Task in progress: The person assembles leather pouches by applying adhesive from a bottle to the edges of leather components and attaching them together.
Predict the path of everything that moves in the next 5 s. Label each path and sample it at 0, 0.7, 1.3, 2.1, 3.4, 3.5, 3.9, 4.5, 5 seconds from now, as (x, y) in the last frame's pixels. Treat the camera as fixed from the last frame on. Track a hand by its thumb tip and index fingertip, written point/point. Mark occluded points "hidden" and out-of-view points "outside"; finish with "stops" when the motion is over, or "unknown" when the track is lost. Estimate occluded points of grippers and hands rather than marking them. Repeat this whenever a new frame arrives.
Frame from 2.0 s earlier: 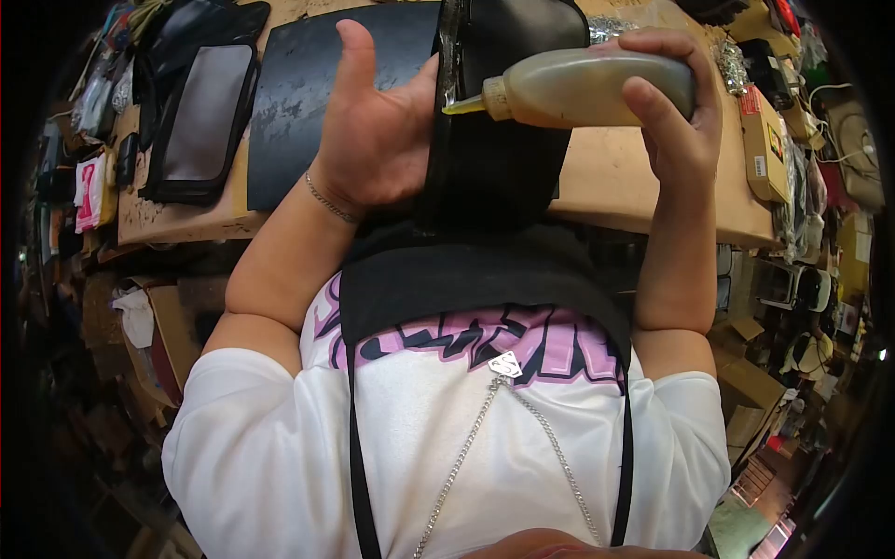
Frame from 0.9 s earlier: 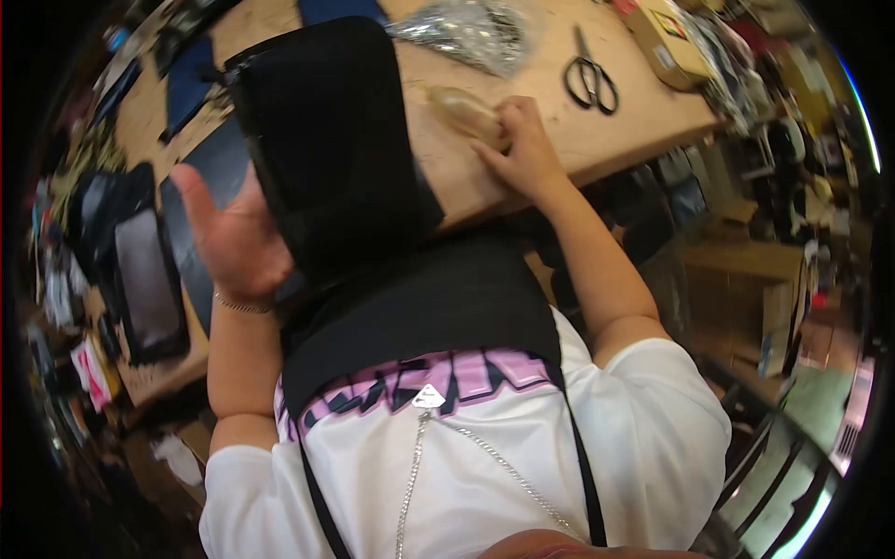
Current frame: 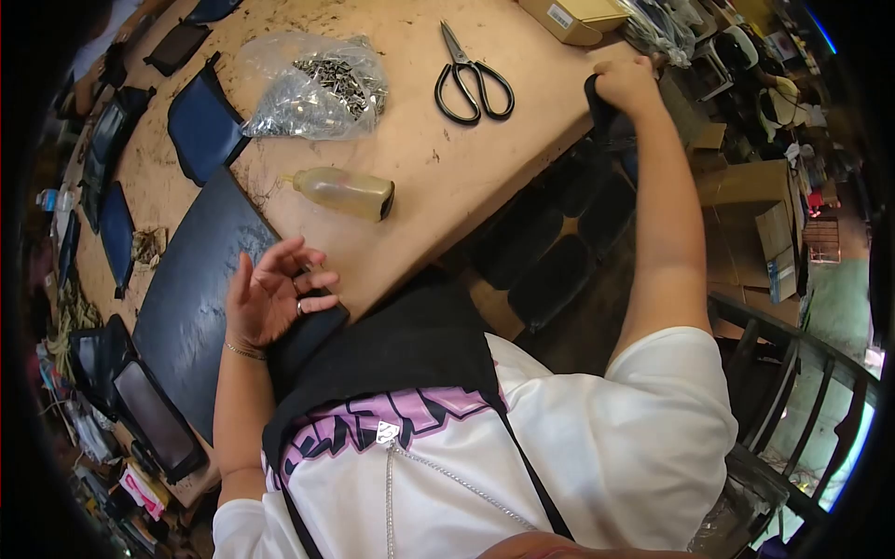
glue squeeze bottle: (344, 193) (344, 193) (344, 193) (344, 193) (344, 193) (344, 193) (339, 170) (179, 381) (174, 381)
black leather zip pouch: (610, 119) (612, 76) (604, 63) hidden (336, 274) (336, 274) (336, 274) hidden hidden
navy and black leather zip pouch: (207, 126) (207, 126) (207, 126) (190, 152) (243, 349) (246, 347) (164, 362) (160, 337) (161, 334)
left hand: (237, 251)/(300, 240) (233, 237)/(299, 228) (241, 238)/(304, 232) (174, 150)/(175, 147) (247, 376)/(220, 367) (240, 366)/(222, 351) (128, 462)/(123, 341) (240, 420)/(158, 354) (239, 410)/(159, 354)
right hand: (604, 80)/(595, 73) (594, 60)/(606, 54) (593, 39)/(612, 34) (275, 396)/(220, 402) (222, 335)/(189, 318) (223, 341)/(187, 313) (350, 196)/(356, 137) (177, 452)/(122, 301) (178, 415)/(144, 326)

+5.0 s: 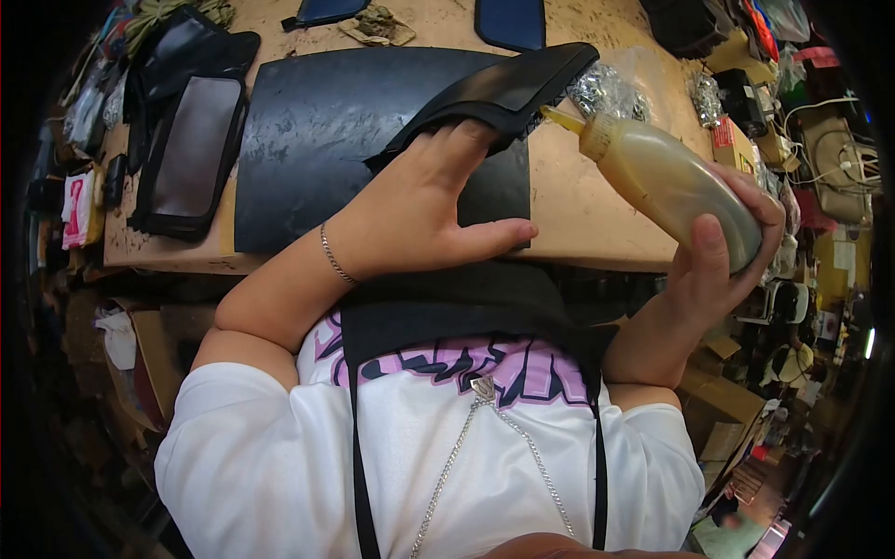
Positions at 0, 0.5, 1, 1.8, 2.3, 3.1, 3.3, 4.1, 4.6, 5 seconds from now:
glue squeeze bottle: (667, 184) (639, 199) (624, 183) (658, 184) (659, 128) (648, 80) (635, 61) (628, 74) (612, 101) (593, 135)
navy and black leather zip pouch: (492, 98) (509, 93) (524, 96) (518, 98) (515, 184) (503, 177) (503, 177) (521, 185) (516, 187) (512, 191)
left hand: (520, 233)/(516, 111) (523, 230)/(514, 95) (536, 252)/(532, 105) (532, 245)/(527, 103) (451, 105)/(521, 95) (451, 102)/(530, 99) (443, 88)/(525, 108) (377, 63)/(535, 93) (379, 64)/(532, 93) (366, 57)/(529, 88)
right hand: (704, 216)/(738, 181) (656, 242)/(717, 196) (640, 228)/(714, 190) (664, 226)/(735, 198) (668, 157)/(726, 114) (665, 89)/(698, 52) (654, 70)/(678, 34) (654, 67)/(674, 40) (640, 92)/(656, 59) (623, 128)/(625, 85)

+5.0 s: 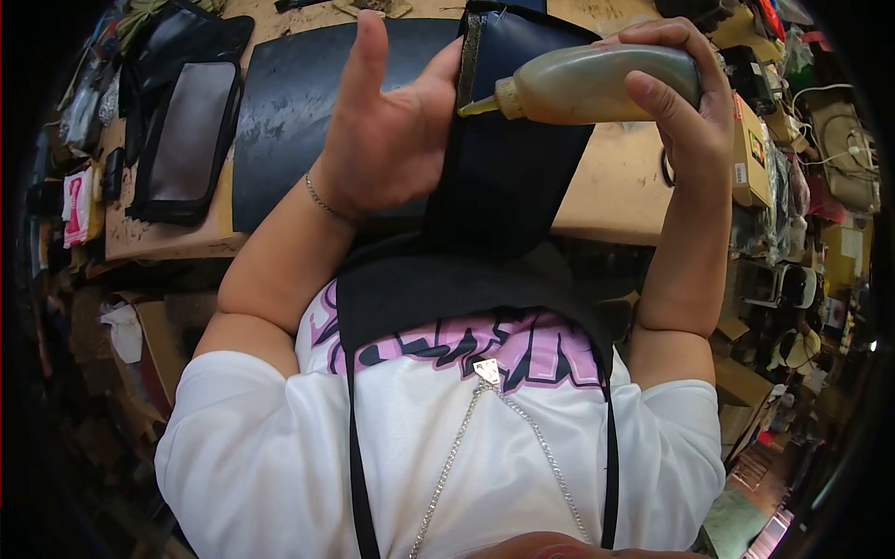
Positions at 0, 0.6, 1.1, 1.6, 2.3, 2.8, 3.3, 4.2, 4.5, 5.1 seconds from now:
glue squeeze bottle: (597, 85) (581, 123) (572, 165) (561, 206) (650, 62) (613, 102) (589, 156) (571, 154) (626, 42) (677, 153)
navy and black leather zip pouch: (512, 137) (514, 139) (512, 128) (518, 137) (527, 149) (520, 154) (513, 143) (483, 104) (508, 64) (478, 56)
left hand: (354, 15)/(528, 45) outside/(534, 20) outside/(518, 7) unknown
right hand: (629, 79)/(629, 39) (600, 120)/(615, 78) (588, 169)/(596, 120) (573, 223)/(583, 170) (676, 55)/(692, 33) (642, 97)/(657, 67) (612, 155)/(620, 110) (641, 138)/(613, 99) (699, 68)/(658, 30) (733, 214)/(766, 147)

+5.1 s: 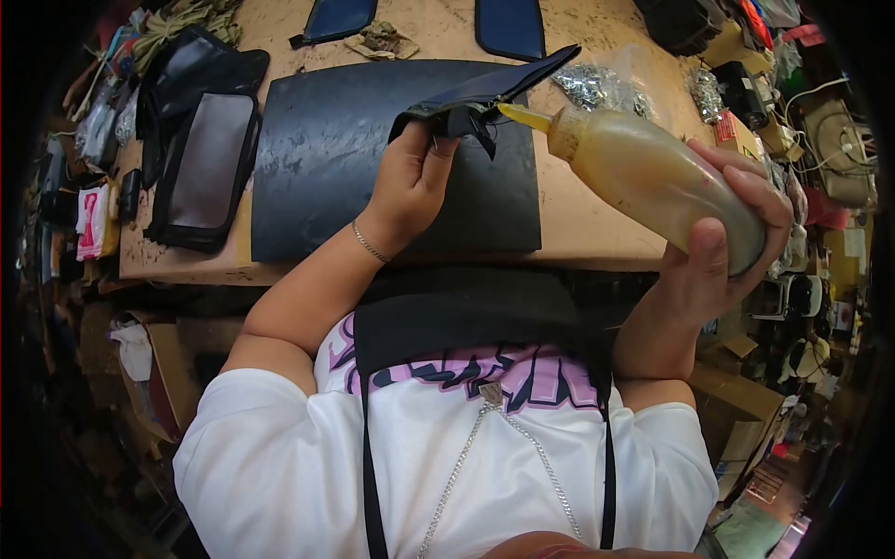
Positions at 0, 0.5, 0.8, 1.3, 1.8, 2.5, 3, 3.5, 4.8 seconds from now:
glue squeeze bottle: (657, 184) (629, 190) (662, 187) (619, 189) (650, 159) (640, 123) (641, 117) (648, 89) (606, 121)
navy and black leather zip pouch: (482, 101) (483, 94) (487, 93) (493, 95) (492, 94) (521, 175) stops
left hand: (447, 141)/(456, 133) (452, 126)/(462, 116) (455, 126)/(464, 117) (459, 130)/(467, 113) (458, 127)/(469, 121) (477, 141)/(513, 154) (483, 144)/(521, 161) (460, 117)/(530, 146) (428, 99)/(534, 138)
right hand: (706, 233)/(740, 168) (645, 234)/(711, 179) (687, 246)/(748, 190) (624, 239)/(700, 190) (659, 213)/(733, 175) (639, 140)/(686, 113) (642, 129)/(683, 100) (663, 97)/(693, 79) (638, 117)/(643, 91)

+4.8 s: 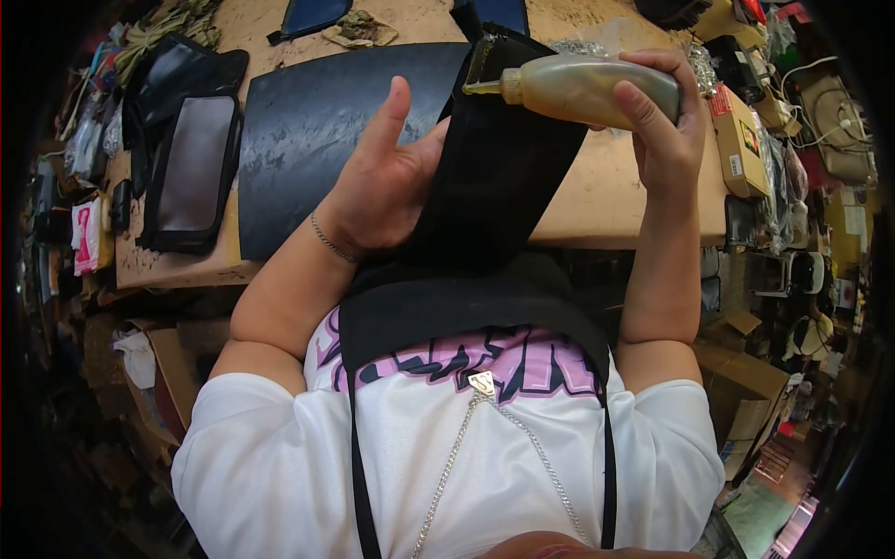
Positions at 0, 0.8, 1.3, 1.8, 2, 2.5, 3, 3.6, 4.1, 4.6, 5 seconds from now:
glue squeeze bottle: (587, 91) (551, 147) (536, 178) (522, 222) (525, 202) (529, 222) (540, 183) (618, 64) (606, 75) (576, 116) (558, 149)
navy and black leather zip pouch: (499, 154) (493, 147) (474, 140) (461, 130) (461, 131) (469, 134) (480, 139) (505, 157) (501, 156) (494, 153) (490, 146)
left hand: (396, 81)/(512, 114) (377, 74)/(506, 105) (351, 75)/(483, 88) (329, 72)/(461, 75) (330, 72)/(461, 75) (342, 73)/(471, 85) (355, 79)/(487, 94) (369, 89)/(508, 119) (368, 86)/(504, 114) (366, 84)/(501, 114) (359, 78)/(497, 101)
right hand: (622, 85)/(626, 58) (573, 145)/(584, 110) (549, 187)/(562, 141) (536, 234)/(545, 185) (536, 226)/(547, 175) (542, 235)/(549, 184) (561, 189)/(572, 140) (656, 65)/(662, 42) (650, 68)/(652, 44) (607, 109)/(613, 80) (580, 144)/(591, 110)

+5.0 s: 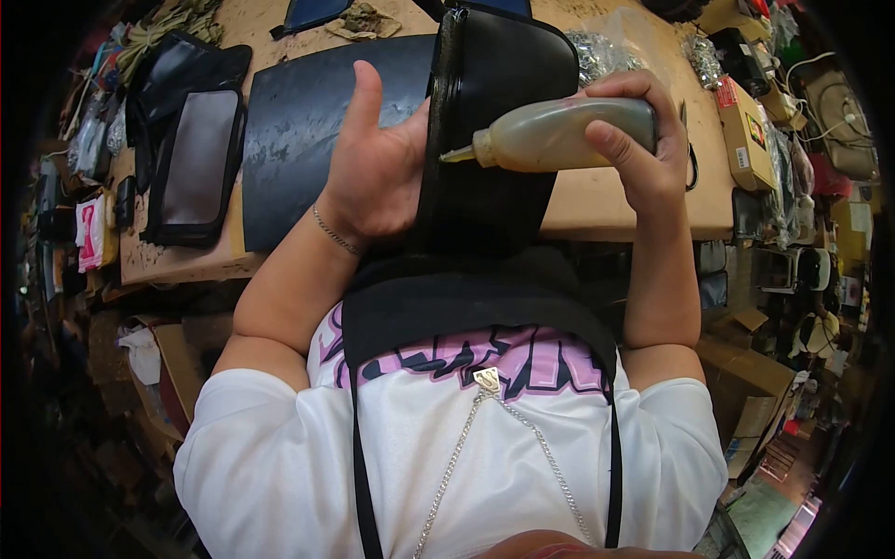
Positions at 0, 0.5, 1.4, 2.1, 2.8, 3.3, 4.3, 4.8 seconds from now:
glue squeeze bottle: (564, 134) (546, 173) (573, 121) stops
navy and black leather zip pouch: (495, 131) (473, 129) (526, 89) (725, 242) (711, 219) (713, 213) stops
navy leather zip pouch: (501, 6) (501, 6) (501, 6) (501, 6) (501, 6) (501, 6) outside (480, 149)
left hand: (361, 64)/(501, 87) (332, 69)/(472, 70) (361, 57)/(494, 72) (491, 103)/(542, 147) (507, 107)/(550, 150) (502, 110)/(546, 148) (497, 16)/(491, 9) outside
right hand: (585, 128)/(596, 94) (560, 181)/(572, 136) (594, 150)/(614, 133) (732, 216)/(722, 206) (693, 190)/(712, 195) (698, 183)/(717, 191) (576, 157)/(604, 119) (578, 154)/(603, 119)

